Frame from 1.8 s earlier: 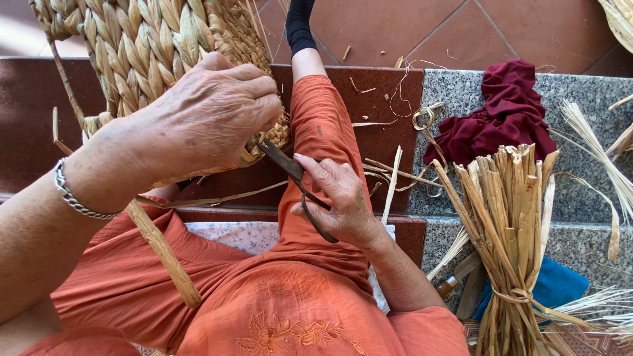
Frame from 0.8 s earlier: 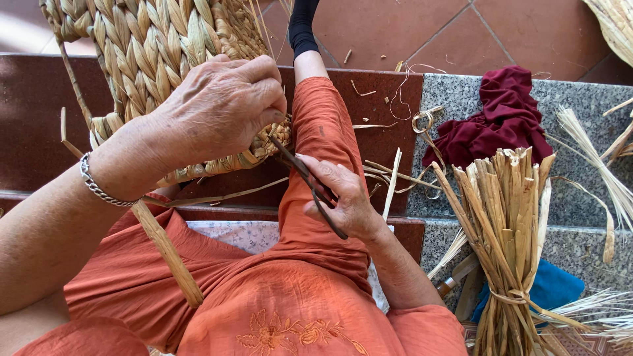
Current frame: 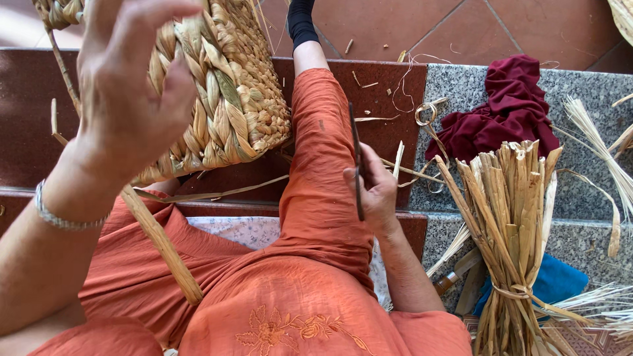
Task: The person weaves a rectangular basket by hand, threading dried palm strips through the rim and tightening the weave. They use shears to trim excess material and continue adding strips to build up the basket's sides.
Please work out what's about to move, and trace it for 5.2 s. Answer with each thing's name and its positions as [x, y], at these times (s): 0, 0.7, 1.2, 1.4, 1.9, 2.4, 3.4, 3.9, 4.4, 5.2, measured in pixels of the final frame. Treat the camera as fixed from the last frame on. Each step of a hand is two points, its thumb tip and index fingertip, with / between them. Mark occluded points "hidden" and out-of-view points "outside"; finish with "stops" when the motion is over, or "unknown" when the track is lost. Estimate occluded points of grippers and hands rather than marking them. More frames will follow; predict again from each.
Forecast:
woven rectangular basket: [193, 84] [165, 87] [128, 100] [126, 93] [172, 53] [188, 60] [207, 42] [214, 46] [207, 49] [170, 54]
dark metal shears: [356, 163] [381, 148] [386, 150] [388, 142] [367, 101] [336, 122] [402, 164] [405, 159] [462, 109] [263, 141]
left hand: [183, 58]/[201, 31] [189, 172]/[190, 165] [165, 188]/[154, 184] [195, 182]/[183, 175] [271, 148]/[276, 130] [227, 29]/[224, 36] [167, 139]/[180, 113] [182, 107]/[189, 102] [183, 114]/[185, 109] [191, 114]/[182, 107]
right hand: [347, 169]/[356, 142] [367, 142]/[385, 128] [367, 144]/[397, 117] [369, 138]/[398, 115] [357, 115]/[369, 78] [324, 140]/[337, 96] [378, 153]/[402, 132] [372, 163]/[400, 148] [432, 102]/[466, 60] [283, 164]/[242, 114]

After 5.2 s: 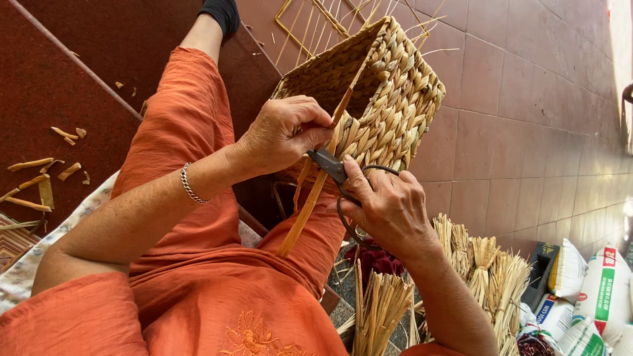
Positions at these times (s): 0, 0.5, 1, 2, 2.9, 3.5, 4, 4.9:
woven rectangular basket: [358, 104] [354, 110] [358, 109] [358, 111] [320, 136] [316, 137] [329, 144] [328, 144]
dark metal shears: [341, 183] [419, 211] [342, 252] hidden hidden hidden hidden hidden
long dried palm strip: [309, 203] [309, 203] [215, 57] [242, 72] [320, 177] [300, 169] [311, 163] [322, 188]
left hand: [328, 135]/[328, 127] [273, 157]/[286, 106] [278, 88]/[288, 90] [264, 83]/[285, 86] [339, 217]/[343, 208] [290, 151]/[288, 149] [310, 163]/[310, 178] [329, 207]/[325, 200]
right hand: [336, 204]/[348, 160] [417, 212]/[416, 196] [328, 238]/[352, 242] [363, 156]/[408, 137] [356, 217]/[369, 205] [335, 216]/[351, 205] [331, 215]/[352, 206] [330, 218]/[345, 211]

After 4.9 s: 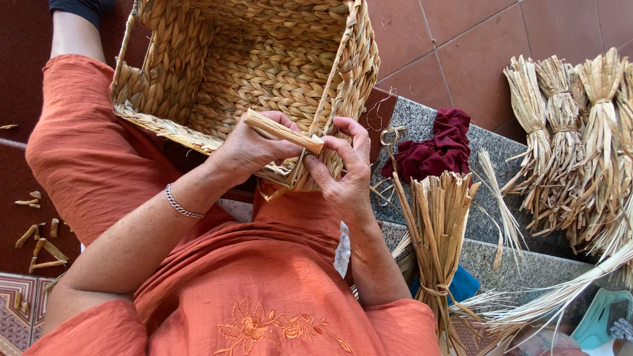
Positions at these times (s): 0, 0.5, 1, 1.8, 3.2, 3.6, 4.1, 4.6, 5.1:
woven rectangular basket: [249, 79] [247, 75] [250, 71] [252, 76] [249, 75] [250, 76] [248, 77] [244, 74] [240, 64]
long dried palm strip: [280, 131] [312, 144] [338, 175] [322, 166] [266, 123] [266, 136] [269, 133] [337, 183] [314, 161]
left hand: [303, 145]/[299, 139] [290, 134]/[291, 125] [297, 153]/[301, 132] [306, 160]/[295, 117] [258, 123]/[271, 124] [286, 147]/[288, 139] [290, 151]/[294, 143] [287, 160]/[293, 144] [301, 155]/[295, 134]
right hand: [305, 159]/[316, 143] [343, 159]/[342, 159] [380, 211]/[381, 199] [325, 184]/[334, 190] [303, 158]/[316, 154] [304, 160]/[311, 153] [302, 166]/[307, 154] [391, 206]/[390, 210] [325, 170]/[323, 153]

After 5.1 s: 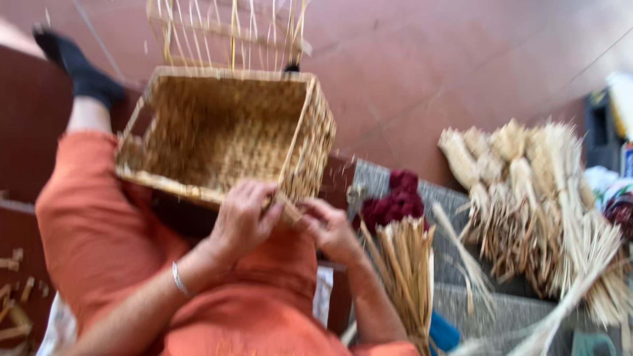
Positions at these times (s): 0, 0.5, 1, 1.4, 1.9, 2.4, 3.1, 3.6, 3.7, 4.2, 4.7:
woven rectangular basket: [228, 133] [228, 145] [227, 146] [227, 143] [228, 146] [233, 149] [231, 143] [229, 140] stops
long dried palm strip: [290, 210] [282, 206] [291, 208] [211, 175] [211, 173] [233, 181] [252, 186] [254, 189] [255, 188] [264, 190] [260, 192]
left hand: [278, 204]/[273, 187] [276, 188]/[271, 189] [280, 209]/[271, 183] [238, 176]/[247, 171] [194, 158]/[147, 120] [207, 175]/[200, 170] [259, 188]/[255, 179] [265, 200]/[267, 190] [267, 197]/[268, 189] [275, 204]/[277, 197] [266, 202]/[269, 191]
right hand: [300, 218]/[297, 205] [283, 213]/[292, 227] [296, 214]/[295, 229] [261, 183]/[262, 176] [258, 186]/[262, 169] [275, 173]/[271, 162] [289, 195]/[294, 187] [280, 203]/[290, 193] [279, 202]/[291, 195] [285, 205]/[289, 199] [286, 213]/[290, 213]

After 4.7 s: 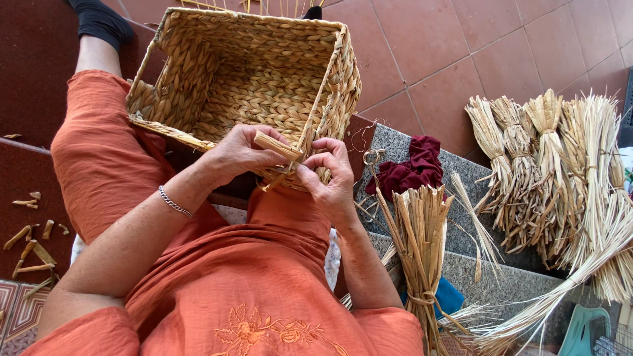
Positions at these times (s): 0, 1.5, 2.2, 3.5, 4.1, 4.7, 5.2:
woven rectangular basket: [247, 87] [249, 94] [249, 93] [254, 74] stops
long dried palm strip: [278, 147] [286, 203] [247, 161] [339, 114] [336, 118] [338, 121] [324, 167]
left hand: [284, 159]/[287, 148] [291, 200]/[300, 181] [226, 169]/[214, 159] [338, 130]/[345, 118] [339, 134]/[348, 124] [338, 136]/[344, 128] [325, 143]/[337, 121]
right hand: [304, 171]/[309, 171] [277, 243]/[291, 227] [281, 181]/[298, 171] [329, 135]/[351, 133] [326, 141]/[348, 134] [324, 142]/[332, 138] [330, 191]/[333, 194]

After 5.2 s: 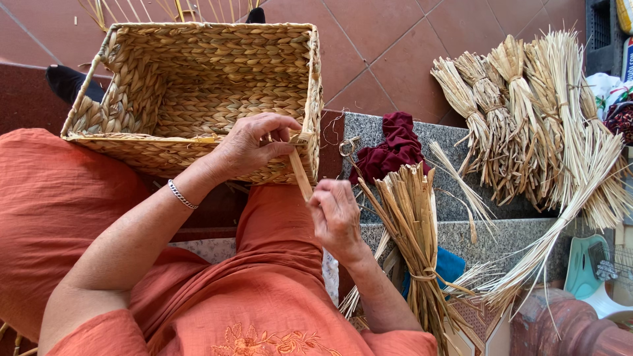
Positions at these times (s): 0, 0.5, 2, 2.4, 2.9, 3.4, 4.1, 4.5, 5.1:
woven rectangular basket: [200, 99] [203, 98] [194, 115] [202, 117] [210, 112] [217, 124] [211, 118] [207, 116] [204, 116]
long dried palm strip: [300, 173] [297, 183] [321, 132] [321, 132] [324, 67] [287, 46] [301, 75] [307, 88] [304, 80]
left hand: [292, 151]/[299, 126] [289, 145]/[288, 138] [226, 145]/[216, 153] [232, 138]/[220, 114] [320, 85]/[318, 72] [295, 34]/outside [304, 60]/[308, 66] [316, 84]/[317, 74] [314, 88]/[313, 63]
right hand: [309, 197]/[313, 201] [298, 186]/[292, 191] [312, 109]/[311, 95] [315, 114]/[326, 100] [326, 84]/[331, 77] [327, 104]/[330, 102] [307, 94]/[319, 88] [305, 97]/[320, 94] [309, 98]/[314, 96]

